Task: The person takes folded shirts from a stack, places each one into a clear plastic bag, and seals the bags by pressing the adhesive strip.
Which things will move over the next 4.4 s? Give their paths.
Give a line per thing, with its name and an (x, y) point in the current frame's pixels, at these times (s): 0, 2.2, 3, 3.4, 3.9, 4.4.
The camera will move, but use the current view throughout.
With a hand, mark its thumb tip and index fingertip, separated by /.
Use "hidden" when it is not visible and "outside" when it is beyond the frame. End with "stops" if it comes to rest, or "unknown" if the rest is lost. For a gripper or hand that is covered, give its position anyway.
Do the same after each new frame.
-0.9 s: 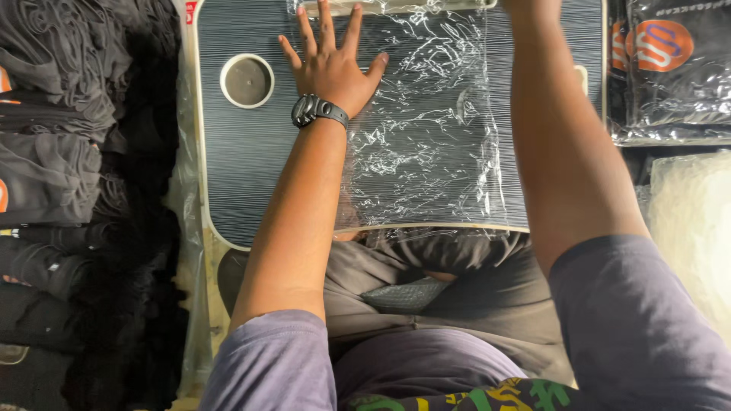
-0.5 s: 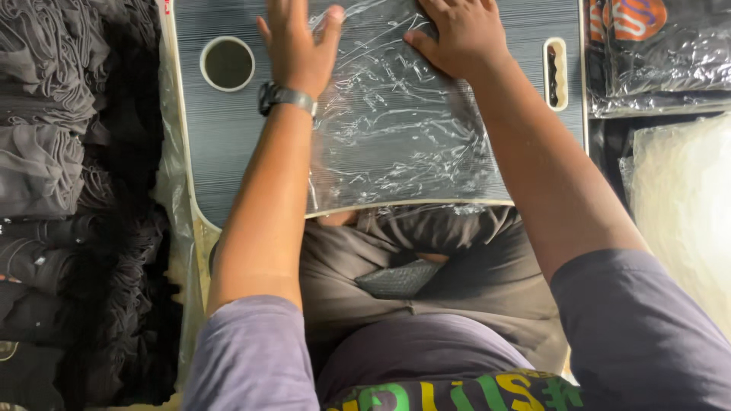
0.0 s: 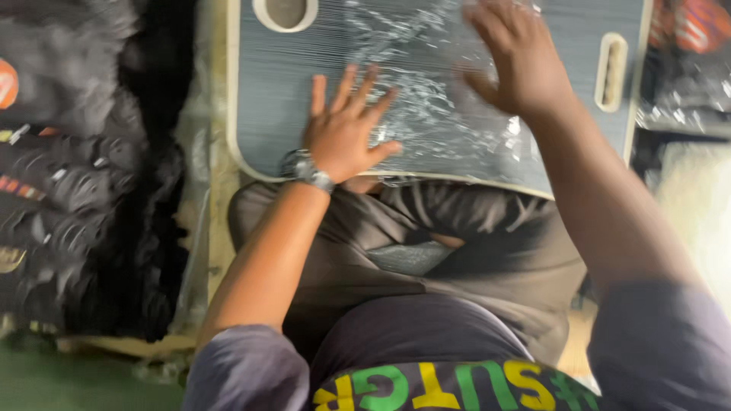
clear plastic bag: (440, 86) (447, 70) stops
folded black printed shirt: hidden outside outside (656, 332) (636, 360) (600, 397)
left hand: (402, 145)/(397, 87) (39, 53)/outside (553, 340)/(578, 268) (566, 257)/(592, 185) (677, 400)/(701, 344) (655, 388)/(652, 375)

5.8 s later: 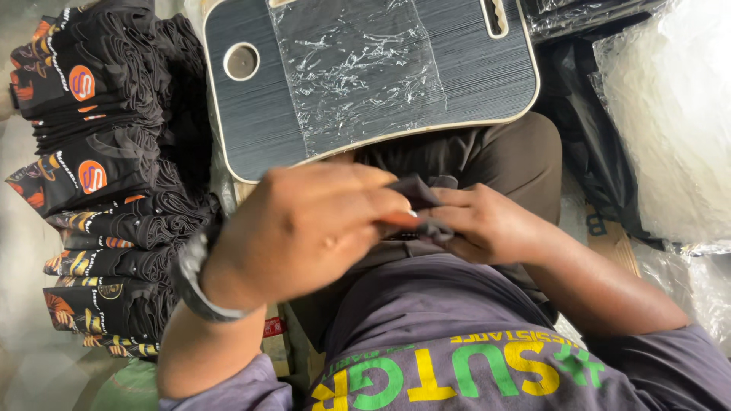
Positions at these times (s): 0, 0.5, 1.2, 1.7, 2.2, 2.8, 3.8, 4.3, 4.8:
clear plastic bag: (359, 66) (358, 66) (355, 61) (354, 63) (347, 55) (351, 42) (412, 42) (373, 67) (375, 75)
folded black printed shirt: (420, 205) (475, 154) (430, 176) (429, 177) (412, 168) (371, 134) (388, 70) (359, 102) (359, 111)
left hand: (387, 216)/(406, 212) (357, 127)/(357, 104) (358, 124)/(355, 114) (350, 113)/(354, 111) (353, 109)/(356, 105) (287, 87)/(301, 56) (327, 132)/(346, 110) (335, 112)/(347, 101) (321, 73)/(319, 95)
right hand: (427, 241)/(416, 221) (487, 162)/(481, 148) (436, 173)/(435, 175) (434, 172)/(436, 177) (415, 160)/(421, 156) (374, 146)/(386, 148) (365, 35)/(364, 24) (344, 103)/(353, 102) (356, 101)/(357, 100)

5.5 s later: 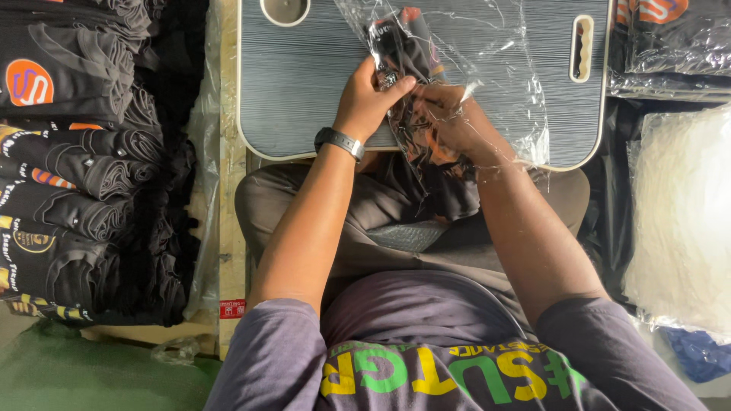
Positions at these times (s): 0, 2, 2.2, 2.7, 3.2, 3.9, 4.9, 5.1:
clear plastic bag: (451, 74) (439, 40) (444, 35) (447, 31) (449, 21) (442, 12) (437, 14) (434, 9)
folded black printed shirt: (417, 103) (429, 62) (439, 57) (445, 52) (448, 53) (437, 44) stops
right hand: (423, 105)/(406, 90) (468, 125)/(457, 89) (502, 144)/(504, 118) (495, 132)/(500, 105) (471, 162)/(463, 146) (433, 19)/outside outside outside

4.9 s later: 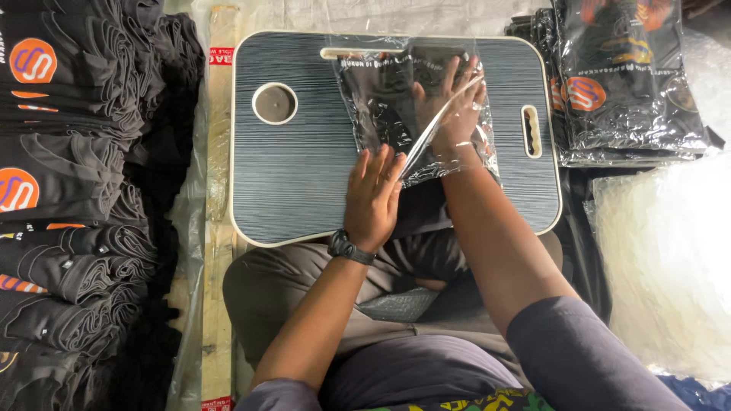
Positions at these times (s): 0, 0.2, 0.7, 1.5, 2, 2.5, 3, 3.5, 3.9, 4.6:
clear plastic bag: (413, 112) (410, 108) (409, 109) (430, 129) (427, 133) (411, 124) (413, 130) (435, 151) (435, 148) (421, 146)
folded black printed shirt: (413, 135) (413, 133) (413, 131) (431, 143) (429, 141) (411, 123) (413, 127) (435, 148) (436, 146) (422, 147)
left hand: (393, 182)/(400, 157) (392, 180)/(398, 155) (387, 172)/(394, 147) (373, 216)/(356, 189) (390, 231)/(377, 212) (386, 239)/(388, 220) (375, 245)/(381, 223) (368, 250)/(385, 228) (367, 238)/(369, 227) (359, 215)/(363, 205)
right hand: (412, 85)/(455, 56) (401, 94)/(432, 60) (395, 156)/(412, 111) (385, 244)/(388, 195) (399, 210)/(397, 187) (405, 218)/(402, 162) (404, 227)/(403, 172) (477, 250)/(493, 222) (491, 234)/(490, 227) (489, 204)/(494, 188)

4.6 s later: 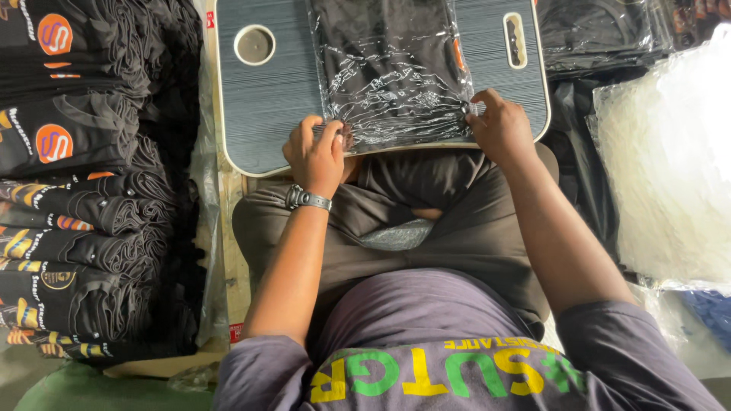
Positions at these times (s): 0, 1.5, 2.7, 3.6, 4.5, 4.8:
clear plastic bag: (391, 66) (400, 58) (396, 56) (404, 47) (500, 132) (530, 157)
folded black printed shirt: (391, 66) (400, 58) (396, 57) (404, 47) (508, 132) (532, 161)
left hand: (338, 141)/(338, 129) (396, 104)/(374, 69) (384, 24)/outside (326, 53)/(310, 26) (441, 57)/(415, 33) (462, 76)/(475, 58)
right hand: (471, 123)/(474, 105) (399, 108)/(422, 64) (387, 20)/outside (400, 171)/(391, 113) (667, 85)/(634, 36) outside

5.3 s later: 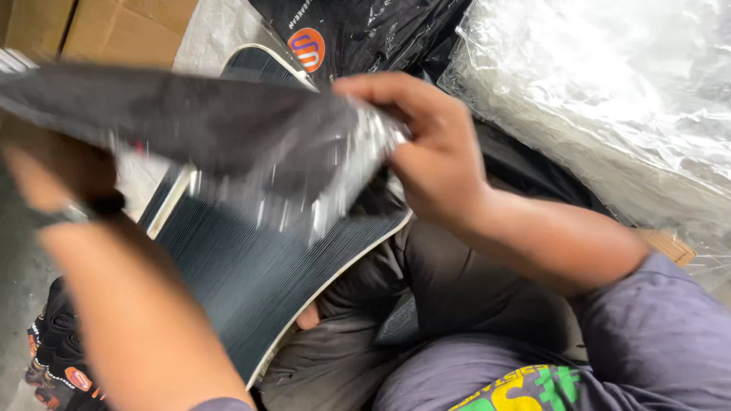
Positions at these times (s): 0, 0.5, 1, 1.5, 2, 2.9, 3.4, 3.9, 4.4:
clear plastic bag: (217, 137) (384, 31) (371, 8) stops
folded black printed shirt: (217, 128) (384, 31) (373, 11) stops
clear plastic bag: hidden hidden hidden outside (456, 124) (252, 265) (252, 264) (255, 258) (247, 259)
left hand: (86, 107)/(73, 92) (372, 9)/outside (433, 25)/outside (540, 129)/(560, 99) (309, 200)/(321, 182) (226, 273)/(192, 259) stops
right hand: (358, 123)/(343, 91) (434, 10)/(440, 27) (449, 194)/(443, 145) (722, 186)/(725, 136) (630, 182)/(590, 151) (294, 362)/(270, 344) (317, 277)/(307, 265) (326, 276)/(329, 281) (375, 296)/(360, 284)

